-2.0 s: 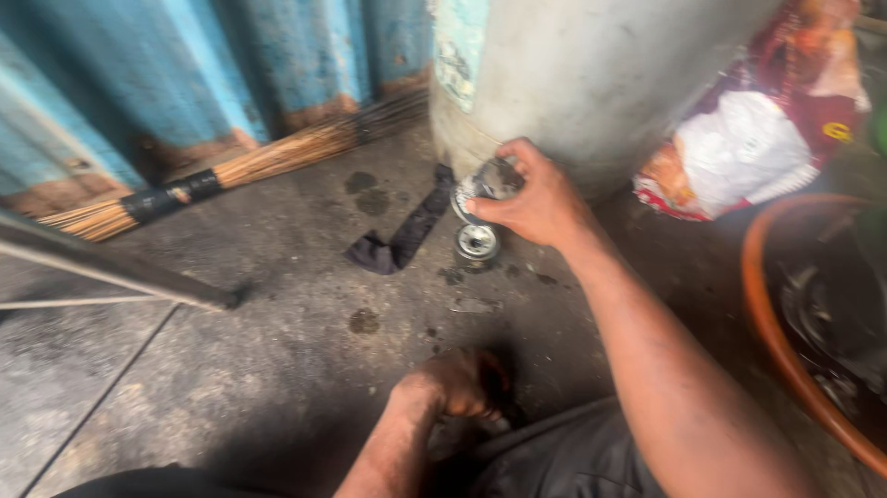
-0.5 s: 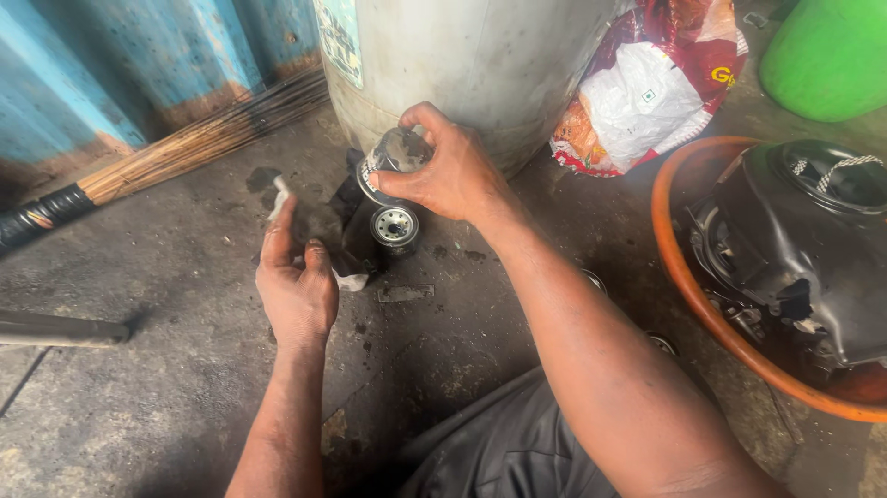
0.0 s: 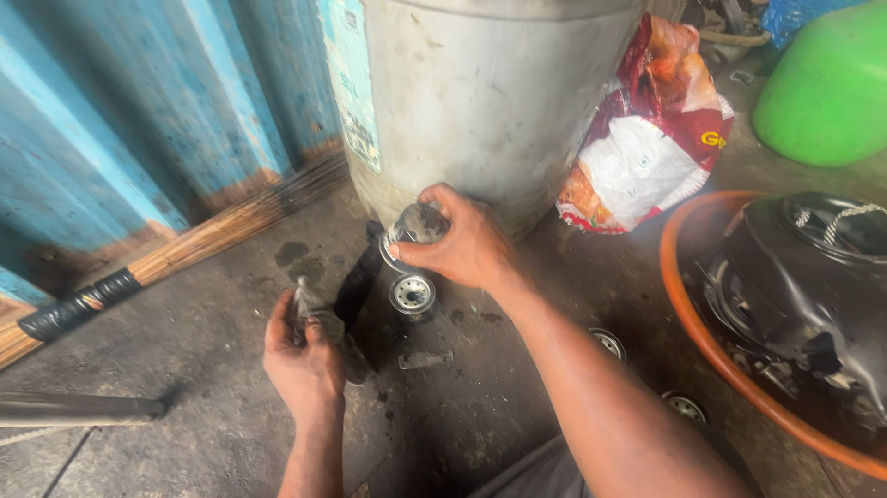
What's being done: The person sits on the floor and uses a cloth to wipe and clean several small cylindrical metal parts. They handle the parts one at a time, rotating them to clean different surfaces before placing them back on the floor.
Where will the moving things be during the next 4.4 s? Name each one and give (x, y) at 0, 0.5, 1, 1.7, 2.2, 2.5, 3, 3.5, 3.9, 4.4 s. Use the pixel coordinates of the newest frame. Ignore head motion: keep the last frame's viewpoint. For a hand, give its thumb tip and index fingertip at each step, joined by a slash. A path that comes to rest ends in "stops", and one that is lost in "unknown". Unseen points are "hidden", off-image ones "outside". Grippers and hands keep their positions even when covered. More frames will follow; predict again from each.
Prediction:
grey wiping cloth: (328, 329) (338, 324) (331, 316) (265, 324) (328, 345) (331, 361) (360, 391) (375, 387) (373, 388) (316, 331)
left hand: (314, 315)/(291, 291) (316, 301)/(307, 295) (301, 322)/(318, 300) (313, 312)/(287, 298) (330, 321)/(330, 303) (311, 373)/(321, 313) (313, 315)/(336, 299) (357, 364)/(348, 367) (355, 369)/(349, 372) (280, 294)/(290, 296)

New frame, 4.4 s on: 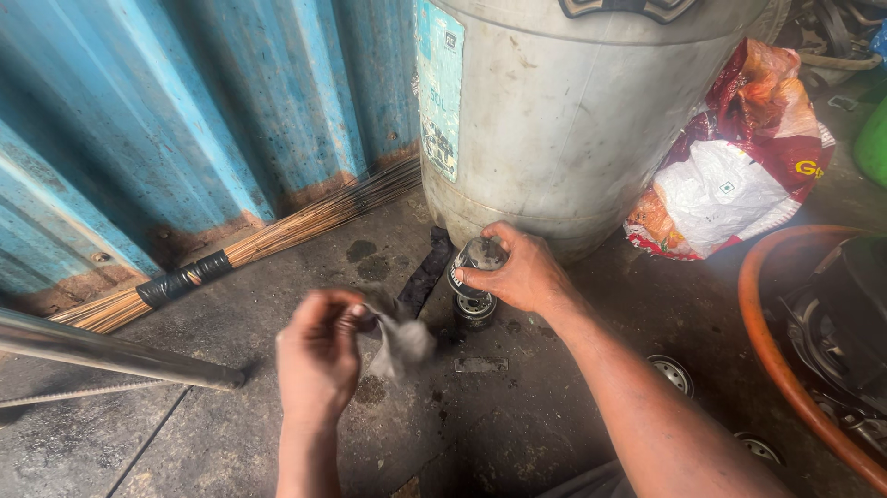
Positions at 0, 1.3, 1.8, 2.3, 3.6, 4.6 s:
black cylindrical oil filter: (478, 263) (473, 274) (474, 349) (483, 308) (420, 313) (361, 308)
grey wiping cloth: (395, 343) (404, 348) (411, 343) (436, 389) (405, 359) (378, 356)
left hand: (359, 306)/(368, 308) (350, 335)/(370, 309) (360, 304)/(379, 300) (426, 366)/(440, 340) (397, 329)/(414, 307) (324, 327)/(357, 300)
right hand: (458, 278)/(486, 236) (459, 279)/(489, 243) (476, 322)/(449, 328) (485, 262)/(467, 285) (432, 320)/(415, 298) (413, 330)/(411, 283)

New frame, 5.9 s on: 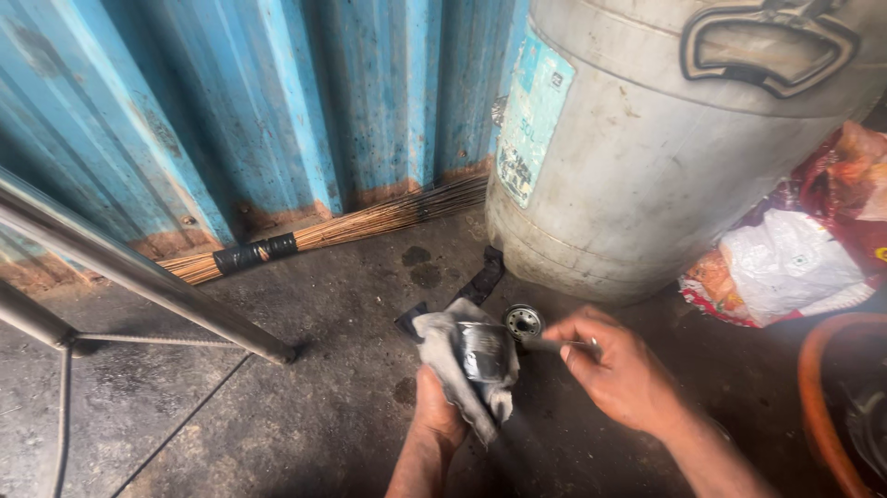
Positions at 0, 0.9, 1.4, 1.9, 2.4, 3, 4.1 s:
grey wiping cloth: (452, 362) (471, 386) (469, 385) (470, 384) (470, 386) (474, 393) (477, 395)
flat metal scraper blade: (557, 344) (517, 328) (512, 338) (512, 333) (513, 330) (522, 317) (507, 333)
left hand: (441, 332)/(476, 337) (463, 344)/(492, 342) (453, 338)/(480, 323) (451, 331)/(484, 326) (440, 334)/(480, 329) (440, 336)/(477, 334) (434, 348)/(482, 338)
right hand: (555, 348)/(546, 333) (522, 322)/(531, 300) (513, 330)/(519, 307) (512, 333)/(519, 306) (511, 335)/(519, 305) (514, 327)/(522, 301) (502, 336)/(508, 307)

